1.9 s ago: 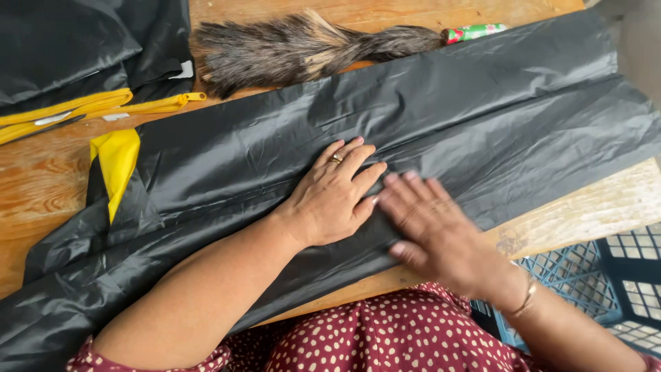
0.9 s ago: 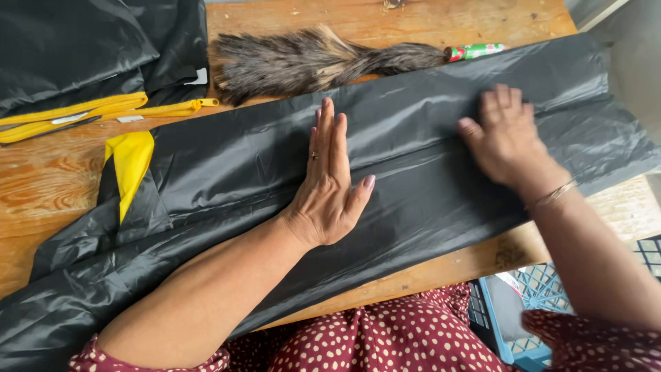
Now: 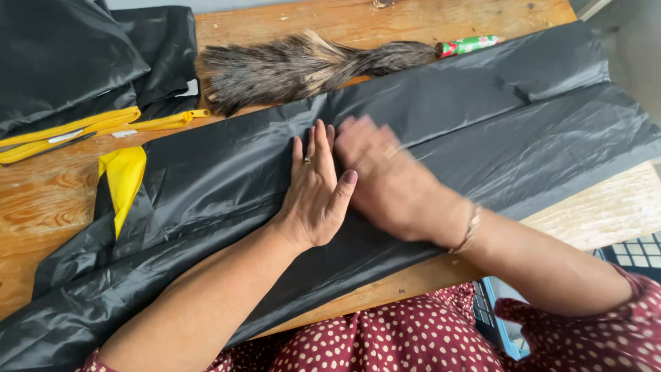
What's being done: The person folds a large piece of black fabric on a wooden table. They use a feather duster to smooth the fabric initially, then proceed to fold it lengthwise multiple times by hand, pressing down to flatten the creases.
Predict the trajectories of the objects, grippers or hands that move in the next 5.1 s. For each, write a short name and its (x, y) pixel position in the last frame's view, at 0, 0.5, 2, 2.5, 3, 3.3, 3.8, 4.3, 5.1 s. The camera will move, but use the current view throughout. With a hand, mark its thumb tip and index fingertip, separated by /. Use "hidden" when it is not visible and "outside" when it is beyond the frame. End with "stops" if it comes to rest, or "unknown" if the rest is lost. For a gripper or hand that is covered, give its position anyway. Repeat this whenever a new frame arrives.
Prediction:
large black fabric with yellow band: (336, 184) (337, 182) (359, 177) (351, 177) (348, 182) (343, 180) (338, 179) stops
left hand: (354, 176)/(323, 126) (366, 188)/(343, 140) (399, 248)/(410, 194) (397, 268)/(411, 185) (400, 264)/(406, 189) (399, 261)/(404, 184) (398, 260)/(403, 181) (396, 219)/(355, 142) (392, 212)/(355, 142)
right hand: (345, 193)/(338, 133) (465, 123)/(508, 89) (410, 212)/(419, 157) (377, 260)/(380, 195) (431, 225)/(447, 157) (414, 227)/(410, 177) (383, 246)/(389, 175) (447, 171)/(474, 122) (382, 180)/(402, 120)

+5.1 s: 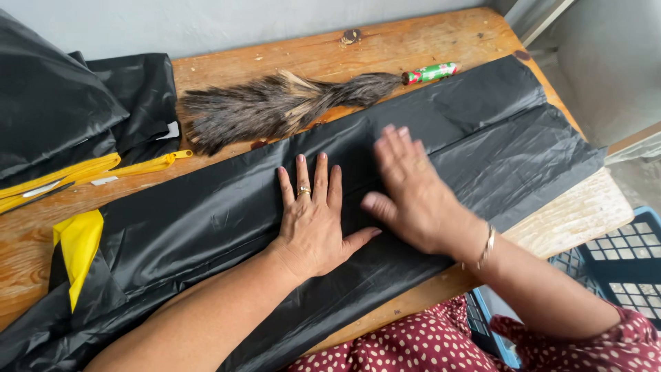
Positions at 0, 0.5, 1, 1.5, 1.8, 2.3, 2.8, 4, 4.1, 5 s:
large black fabric with yellow band: (322, 205) (324, 205) (332, 206) (336, 205) (327, 204) (329, 207) (322, 206) (306, 226) (309, 224) (275, 249)
left hand: (379, 230)/(336, 166) (375, 229)/(336, 165) (365, 226)/(337, 167) (364, 211)/(340, 159) (367, 210)/(339, 206) (357, 212)/(345, 207) (356, 214)/(348, 217) (365, 238)/(358, 212) (376, 239)/(360, 210) (384, 245)/(355, 207)
right hand: (366, 201)/(378, 142) (426, 202)/(434, 155) (379, 271)/(367, 217) (367, 314)/(352, 238) (426, 206)/(436, 160) (365, 275)/(356, 219) (393, 195)/(388, 177) (326, 147)/(328, 125) (334, 148)/(331, 127) (377, 182)/(383, 183)

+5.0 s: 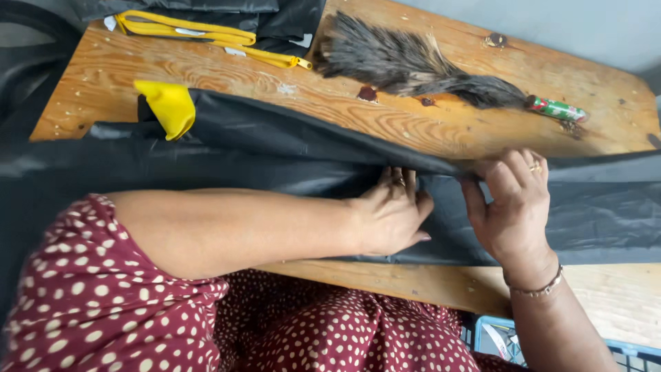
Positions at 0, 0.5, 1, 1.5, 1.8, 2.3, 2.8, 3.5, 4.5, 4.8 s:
large black fabric with yellow band: (336, 186) (339, 178) (339, 183) (340, 167) (338, 170) (351, 167) (375, 177) (346, 193) (347, 179) (343, 181)
left hand: (427, 237)/(420, 191) (415, 225)/(404, 212) (414, 215)/(399, 207) (397, 218)/(386, 208) (379, 220)/(363, 213) (367, 241)/(338, 238) (428, 167)/(426, 134) (360, 185)/(349, 139) (456, 166)/(466, 137) (451, 186)/(474, 150)
right hand: (467, 173)/(473, 175) (465, 214)/(467, 211) (447, 233)/(453, 230) (441, 222)/(437, 205) (432, 227)/(431, 215) (428, 226)/(435, 222) (431, 232)/(440, 229) (438, 207)/(444, 201) (440, 206)/(446, 201) (484, 186)/(489, 192)

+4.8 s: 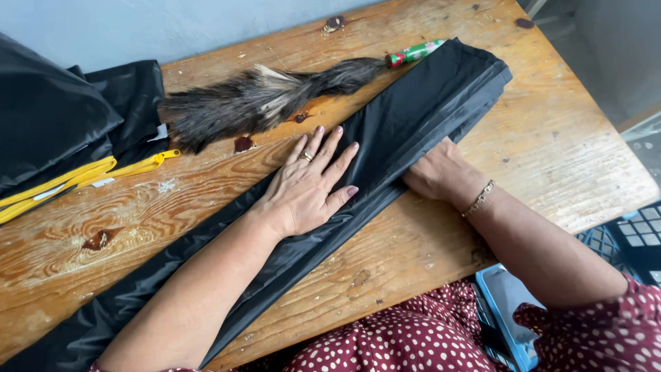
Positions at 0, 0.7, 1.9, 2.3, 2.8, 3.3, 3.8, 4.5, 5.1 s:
large black fabric with yellow band: (263, 240) (256, 250) (285, 240) (284, 237) (276, 243) (276, 249) (285, 238) (292, 220) (294, 213)
left hand: (354, 190)/(356, 144) (352, 161)/(344, 133) (403, 258)/(404, 165) (402, 244)/(413, 170) (397, 217)/(356, 143) (404, 253)/(370, 151) (401, 247)/(383, 163) (388, 256)/(350, 152) (382, 253)/(355, 163)
right hand: (395, 163)/(405, 163) (379, 185)/(378, 182) (407, 153)/(393, 125) (361, 196)/(354, 146) (414, 138)/(447, 94) (427, 155)/(441, 109) (381, 222)/(389, 163) (447, 174)/(463, 123) (388, 232)/(369, 199)

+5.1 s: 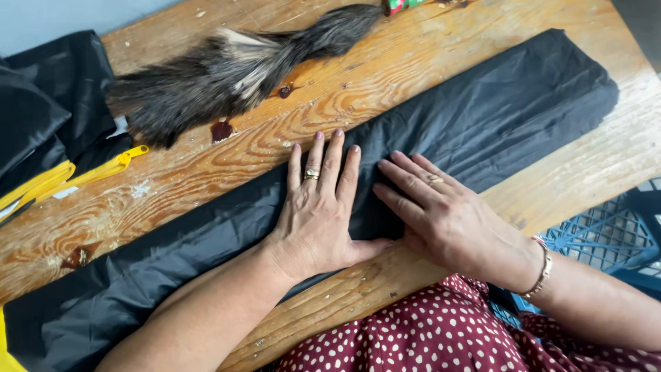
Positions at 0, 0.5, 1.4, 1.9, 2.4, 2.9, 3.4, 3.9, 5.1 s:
large black fabric with yellow band: (289, 212) (300, 213) (284, 226) (282, 227) (303, 215) (325, 173) (320, 176) (314, 183) (323, 182)
left hand: (392, 245)/(355, 146) (391, 247)/(383, 178) (390, 248)/(371, 182) (392, 245)/(371, 181) (394, 238)/(370, 178) (359, 220)/(329, 146) (366, 216)/(337, 158) (353, 212)/(280, 144) (342, 171)/(281, 120)
right hand: (398, 225)/(375, 189) (415, 221)/(421, 223) (463, 118)/(508, 61) (476, 111)/(499, 55) (380, 202)/(369, 146) (395, 183)/(383, 126) (349, 196)/(336, 147) (330, 192)/(311, 133) (334, 192)/(322, 128)

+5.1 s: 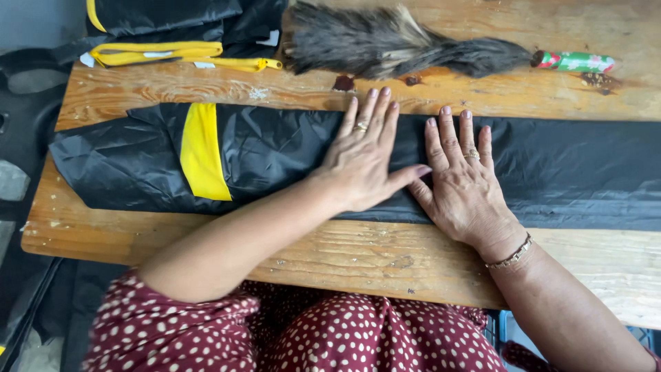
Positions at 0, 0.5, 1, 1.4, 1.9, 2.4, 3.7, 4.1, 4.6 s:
large black fabric with yellow band: (403, 167) (398, 174) (391, 177) (330, 177) (331, 174) (326, 176) (421, 147) (447, 137) (438, 144)
left hand: (427, 166)/(398, 101) (334, 160)/(279, 105) (423, 181)/(403, 113) (316, 177)/(300, 110) (411, 199)/(407, 118) (410, 196)/(391, 110) (392, 159)/(357, 101) (396, 185)/(370, 117) (331, 173)/(342, 124)
right hand: (407, 181)/(430, 123) (395, 185)/(422, 127) (400, 186)/(418, 131) (430, 169)/(470, 118) (432, 165)/(472, 114) (382, 184)/(413, 117) (445, 142)/(464, 101) (460, 147)/(489, 108) (379, 191)/(369, 148)

